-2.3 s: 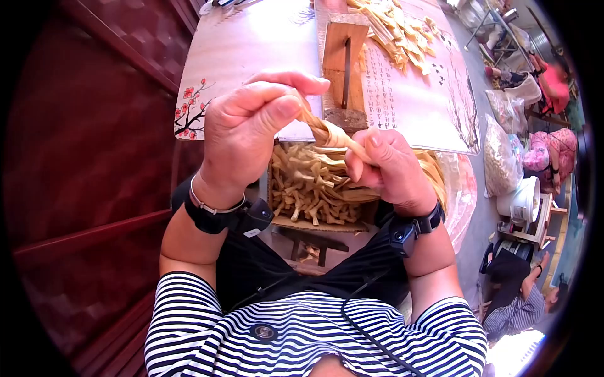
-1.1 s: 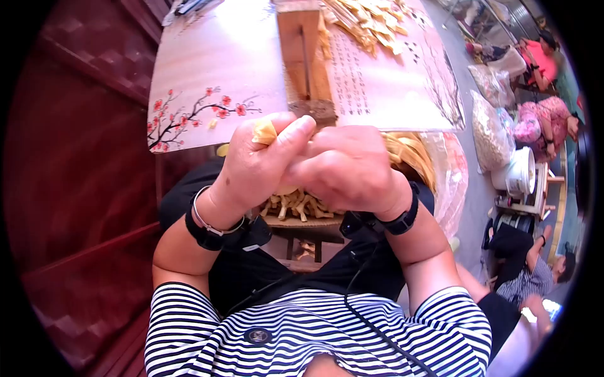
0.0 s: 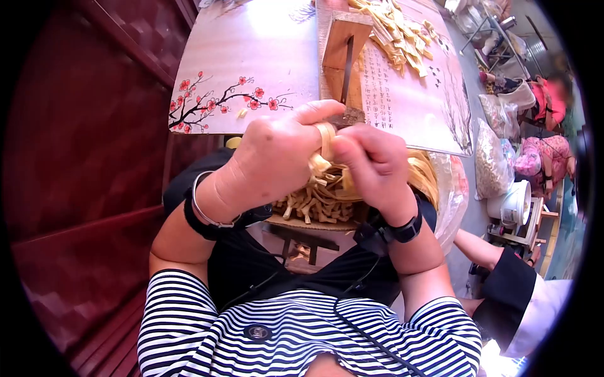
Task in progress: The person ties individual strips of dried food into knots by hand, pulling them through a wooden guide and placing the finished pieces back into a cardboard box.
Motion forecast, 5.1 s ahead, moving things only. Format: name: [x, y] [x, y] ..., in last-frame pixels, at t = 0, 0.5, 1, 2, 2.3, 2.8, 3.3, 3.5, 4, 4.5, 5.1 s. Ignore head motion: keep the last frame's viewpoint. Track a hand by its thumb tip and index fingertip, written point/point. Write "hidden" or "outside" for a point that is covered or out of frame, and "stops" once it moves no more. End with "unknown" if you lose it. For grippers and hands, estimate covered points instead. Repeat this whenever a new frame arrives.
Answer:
first yellow tofu skin strip: [324, 146] [306, 131] [302, 106] [333, 160] [327, 154] [326, 156] [316, 115] [304, 122] [402, 168] [368, 157] [370, 236]
left hand: [326, 149]/[331, 135] [280, 105]/[294, 105] [319, 108]/[317, 105] [359, 186]/[369, 161] [344, 155]/[342, 133] [324, 151]/[330, 140] [305, 107]/[309, 104] [334, 140]/[336, 133] [380, 198]/[384, 186] [371, 178]/[373, 163] [371, 288]/[383, 273]
right hand: [333, 146]/[335, 139] [354, 136]/[342, 181] [361, 114]/[362, 119] [352, 128]/[344, 136] [335, 133]/[318, 130] [331, 147]/[331, 144] [357, 130]/[345, 172] [339, 140]/[337, 172] [457, 139]/[428, 126] [357, 179]/[363, 139] [382, 161]/[398, 173]

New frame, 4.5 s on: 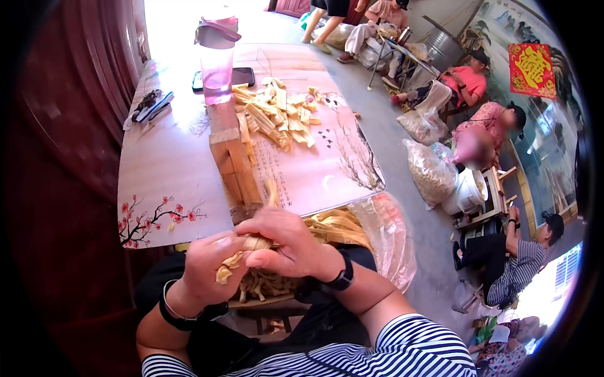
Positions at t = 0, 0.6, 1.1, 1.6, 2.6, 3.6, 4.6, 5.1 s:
first yellow tofu skin strip: [250, 245] [268, 299] [221, 240] [237, 248] [219, 225] [207, 221] hidden hidden
left hand: [259, 259]/[256, 248] [284, 334]/[295, 321] [232, 234]/[220, 216] [233, 239]/[232, 236] [224, 225]/[232, 209] [221, 208]/[225, 203] [247, 286]/[242, 261] [313, 238]/[313, 222]
right hand: [243, 264]/[243, 233] [258, 246]/[278, 249] [235, 231]/[232, 226] [240, 232]/[249, 242] [251, 211]/[252, 215] [288, 174]/[262, 181] [291, 214]/[286, 213] [378, 189]/[371, 189]

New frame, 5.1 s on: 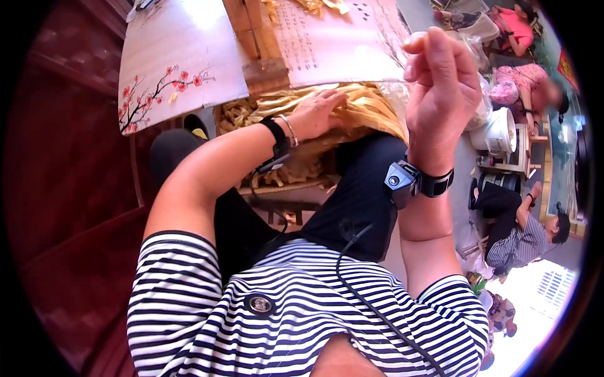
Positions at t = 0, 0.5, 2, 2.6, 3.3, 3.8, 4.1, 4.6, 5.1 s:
second yellow tofu skin strip: hidden [360, 139] [347, 58] [287, 132] [252, 121] [247, 122] [243, 117] [230, 109] [235, 113]
wooden guide with metal blade: [257, 42] [257, 42] [257, 42] [257, 42] [246, 31] [240, 33] stops
left hand: [340, 117]/[342, 99] [330, 144]/[336, 128] [224, 107]/[227, 88] [257, 114]/[269, 100] [231, 104]/[231, 75] [217, 104]/[217, 77] [211, 99]/[215, 77] [206, 106]/[212, 79] [210, 102]/[216, 77]
right hand: [438, 37]/[428, 37] [376, 147]/[384, 127] unknown

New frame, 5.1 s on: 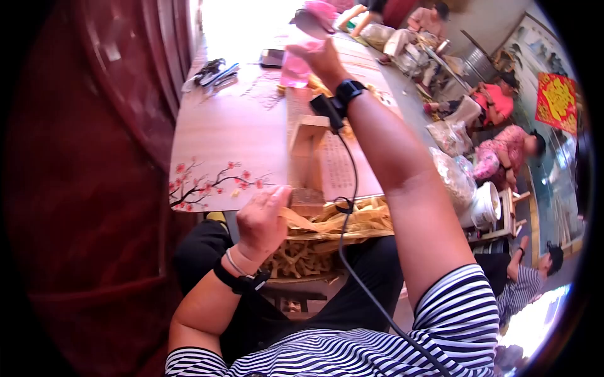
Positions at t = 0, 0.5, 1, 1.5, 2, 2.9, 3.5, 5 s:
second yellow tofu skin strip: [297, 220] [291, 240] [305, 230] [323, 216] [330, 217] [315, 216] [308, 203] [307, 241]
pink water bottle: [303, 47] [334, 55] stops
left hand: [274, 207]/[286, 189] [269, 225]/[273, 216] [335, 230]/[331, 199] [281, 177]/[294, 166] [328, 214]/[332, 226] [313, 218]/[314, 205] [292, 195]/[292, 185] [338, 253]/[328, 225]
right hand: [286, 49]/[306, 40] [339, 219]/[340, 199] [330, 254]/[330, 229] [344, 215]/[341, 207] [328, 238]/[328, 234] [327, 221]/[325, 214] [333, 202]/[332, 233] [313, 236]/[306, 243]

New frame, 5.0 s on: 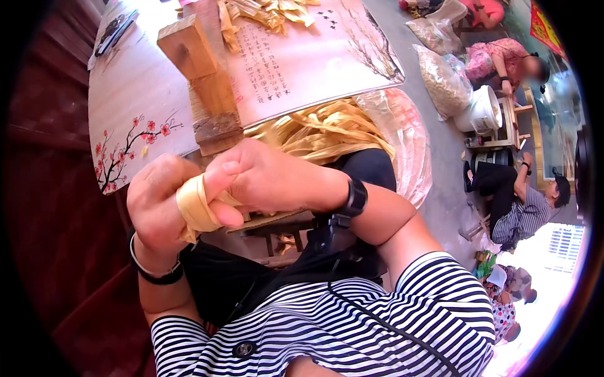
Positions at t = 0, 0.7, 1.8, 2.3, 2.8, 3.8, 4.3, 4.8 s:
second yellow tofu skin strip: [196, 205] [200, 180] [178, 157] [215, 179] [198, 171] [171, 127] [175, 146] [197, 204]
left hand: [245, 216]/[220, 173] [178, 171]/[175, 168] [173, 138]/[178, 119] [225, 193]/[219, 169] [201, 170]/[195, 155] [167, 122]/[168, 119] [171, 130]/[175, 127] [233, 231]/[244, 205]
right hand: [210, 193]/[209, 202] [203, 152]/[215, 183] [205, 146]/[211, 141] [215, 164]/[216, 173] [203, 172]/[203, 159] [221, 103]/[233, 106] [215, 140]/[215, 137] [215, 146]/[248, 157]

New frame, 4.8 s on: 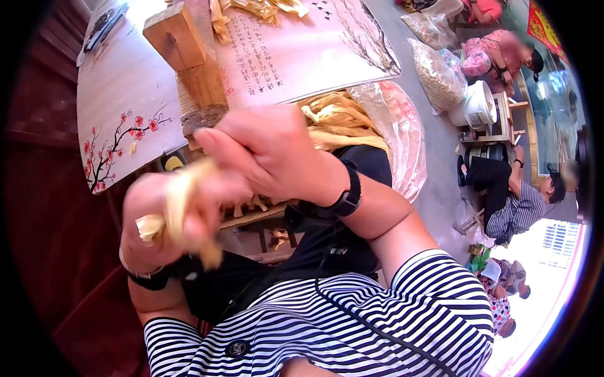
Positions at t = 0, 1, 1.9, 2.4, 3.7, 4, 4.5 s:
second yellow tofu skin strip: [184, 203] [146, 173] [135, 126] [110, 193] [199, 169] [165, 186] [157, 169]
left hand: [222, 230]/[233, 202] [112, 161]/[132, 146] [150, 101]/[148, 118] [92, 154]/[110, 137] [193, 165]/[188, 158] [137, 176]/[149, 175] [172, 162]/[169, 150]
right hand: [203, 140]/[238, 151] [198, 143]/[215, 195] [231, 62]/[250, 61] [154, 194]/[139, 185] [196, 162]/[204, 153] [201, 149]/[219, 188] [198, 150]/[212, 169]

